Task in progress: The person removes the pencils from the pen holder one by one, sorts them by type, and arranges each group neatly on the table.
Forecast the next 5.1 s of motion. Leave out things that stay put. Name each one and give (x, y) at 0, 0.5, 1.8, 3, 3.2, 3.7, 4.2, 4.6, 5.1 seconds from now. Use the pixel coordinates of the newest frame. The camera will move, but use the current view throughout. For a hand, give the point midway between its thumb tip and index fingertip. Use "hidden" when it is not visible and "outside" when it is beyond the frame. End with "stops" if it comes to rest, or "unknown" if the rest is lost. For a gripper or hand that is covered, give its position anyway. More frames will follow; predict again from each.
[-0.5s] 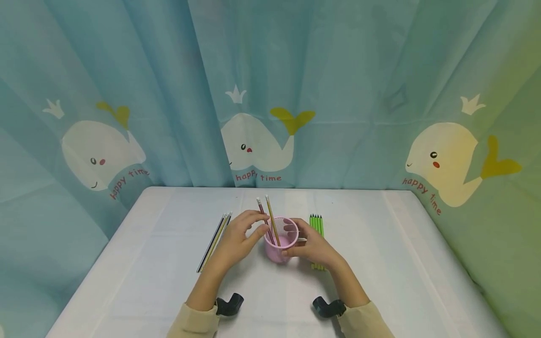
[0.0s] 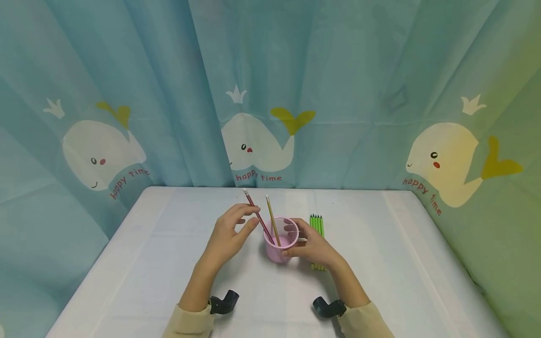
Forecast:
red striped pencil: (260, 216) (250, 211) (223, 212) (213, 221) (213, 224) (208, 227) (206, 236) (207, 241) (207, 243)
left hand: (259, 216) (247, 210) (222, 209) (213, 209) (214, 211) (211, 214) (210, 223) (212, 227) (215, 223)

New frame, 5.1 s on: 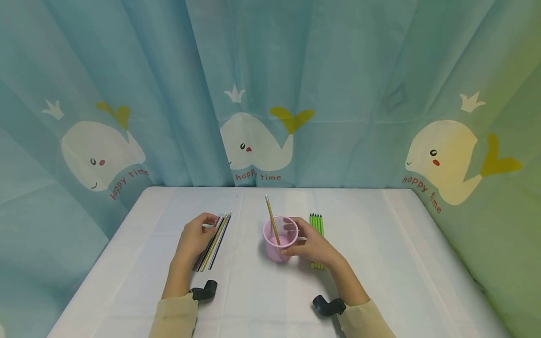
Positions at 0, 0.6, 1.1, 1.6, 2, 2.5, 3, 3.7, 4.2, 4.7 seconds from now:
yellow striped pencil: (273, 222) (273, 222) (273, 222) (273, 222) (271, 221) (268, 217) (256, 211) (234, 208) (226, 221) (225, 228)
left hand: (215, 223) (246, 215) (269, 222) (275, 227) (274, 226) (271, 221) (256, 212) (233, 204) (231, 211) (231, 219)

